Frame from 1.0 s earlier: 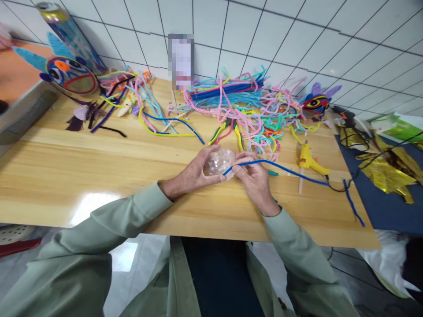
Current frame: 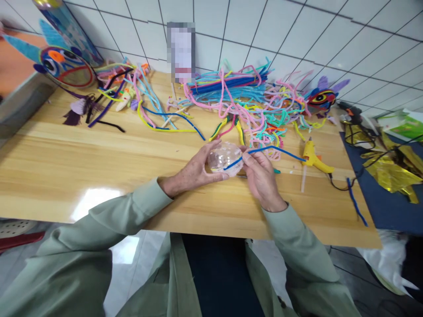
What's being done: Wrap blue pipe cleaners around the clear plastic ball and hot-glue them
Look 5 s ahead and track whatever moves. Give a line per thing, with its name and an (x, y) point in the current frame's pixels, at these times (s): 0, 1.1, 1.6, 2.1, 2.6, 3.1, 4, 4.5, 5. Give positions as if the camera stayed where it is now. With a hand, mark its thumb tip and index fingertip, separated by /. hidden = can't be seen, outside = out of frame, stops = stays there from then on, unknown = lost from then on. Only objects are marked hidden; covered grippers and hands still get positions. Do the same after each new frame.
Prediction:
clear plastic ball: (225, 159) (223, 162) (223, 162) (223, 162) (223, 163) (222, 166) (224, 170) stops
left hand: (227, 178)/(224, 140) (227, 176)/(224, 143) (226, 178)/(222, 145) (225, 180)/(223, 145) (225, 181)/(224, 147) (225, 184)/(224, 148) (226, 191)/(226, 153) (224, 197)/(230, 157) (225, 200)/(232, 157)
right hand: (242, 154)/(242, 154) (239, 158)/(241, 158) (239, 157)/(240, 159) (238, 159)/(240, 159) (238, 158)/(238, 159) (233, 163)/(237, 161) (239, 164)/(236, 165) stops

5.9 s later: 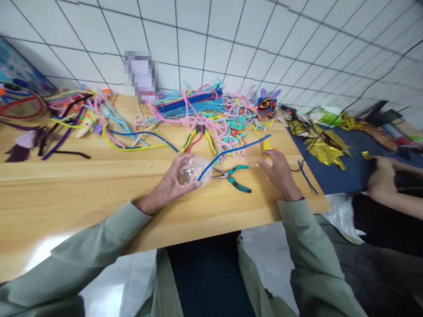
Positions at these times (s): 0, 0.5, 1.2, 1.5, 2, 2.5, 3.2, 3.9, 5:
long blue pipe cleaner: (231, 151) (240, 155) (234, 144) (224, 153) (231, 151) (237, 151) (231, 155) stops
yellow hot glue gun: (268, 148) (267, 147) (218, 174) (212, 172) (217, 173) (218, 174) (220, 175) (221, 175) (213, 172)
right hand: (260, 160)/(259, 153) (275, 152)/(272, 147) (229, 172)/(222, 168) (229, 173)/(218, 168) (230, 174)/(219, 169) (230, 174)/(219, 171) (229, 177)/(221, 172) (228, 178)/(221, 175) (229, 175)/(219, 170)

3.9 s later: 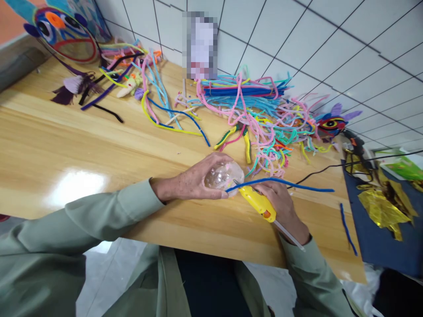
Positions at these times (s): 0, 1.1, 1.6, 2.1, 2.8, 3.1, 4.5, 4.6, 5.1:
long blue pipe cleaner: (278, 180) (283, 180) (280, 181) (281, 181) (291, 182) (293, 183) (276, 160) (275, 151) (278, 153)
left hand: (227, 199)/(235, 164) (226, 198)/(235, 164) (226, 198)/(236, 164) (227, 198)/(235, 164) (228, 197)/(235, 162) (227, 197)/(235, 162) (227, 187)/(229, 156) (227, 184)/(229, 154) (227, 188)/(230, 156)

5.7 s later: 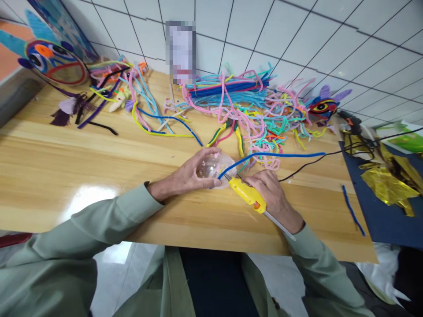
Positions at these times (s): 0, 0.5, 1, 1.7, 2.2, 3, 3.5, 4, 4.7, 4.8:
long blue pipe cleaner: (268, 154) (269, 152) (270, 155) (268, 149) (267, 148) (267, 148) (268, 150) (270, 164) stops
right hand: (248, 190)/(238, 180) (251, 185)/(241, 176) (249, 189)/(239, 180) (248, 188)/(239, 180) (250, 187)/(240, 174) (251, 186)/(245, 168) (251, 187)/(243, 171) (251, 188)/(243, 174) stops

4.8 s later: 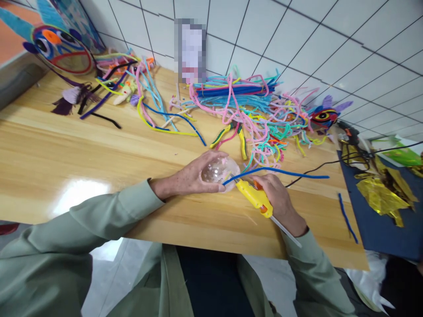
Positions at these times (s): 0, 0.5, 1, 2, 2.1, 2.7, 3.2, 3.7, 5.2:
clear plastic ball: (221, 173) (221, 173) (220, 172) (220, 171) (220, 171) (217, 169) (219, 173) (224, 178) (223, 183)
long blue pipe cleaner: (274, 170) (276, 171) (272, 156) (273, 160) (274, 162) (261, 151) (265, 163) (270, 168) (264, 161)
yellow hot glue gun: (255, 197) (255, 197) (251, 201) (253, 197) (253, 195) (307, 172) (316, 178) (320, 181) (320, 181)
left hand: (225, 191)/(229, 158) (224, 192)/(230, 158) (225, 189)/(229, 156) (224, 187)/(227, 154) (223, 187)/(227, 155) (221, 180)/(223, 153) (224, 186)/(225, 155) (228, 195)/(230, 162) (225, 200)/(232, 167)
right hand: (254, 191)/(246, 177) (252, 191)/(245, 177) (249, 191)/(241, 178) (251, 190)/(243, 176) (251, 190)/(244, 176) (305, 181)/(309, 164) (320, 184)/(322, 171) (239, 176)/(242, 180) (233, 177)/(242, 180)

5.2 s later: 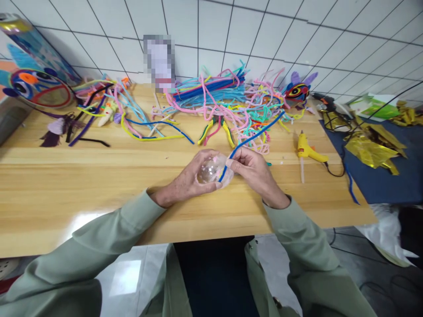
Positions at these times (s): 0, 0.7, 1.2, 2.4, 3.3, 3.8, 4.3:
clear plastic ball: (215, 171) (215, 171) (215, 171) (218, 167) (216, 165) (220, 163) (221, 161)
long blue pipe cleaner: (247, 141) (246, 141) (240, 143) (233, 147) stops
left hand: (221, 186)/(220, 155) (219, 187)/(220, 155) (219, 185)/(218, 156) (221, 180)/(219, 151) (223, 177)/(222, 150) (215, 168)/(222, 146) (218, 180)/(223, 147)
right hand: (222, 161)/(232, 164) (224, 162)/(232, 164) (223, 164)/(230, 162) (227, 155)/(236, 150) (228, 165)/(226, 164) (230, 160)/(231, 159) (233, 156)/(233, 155)

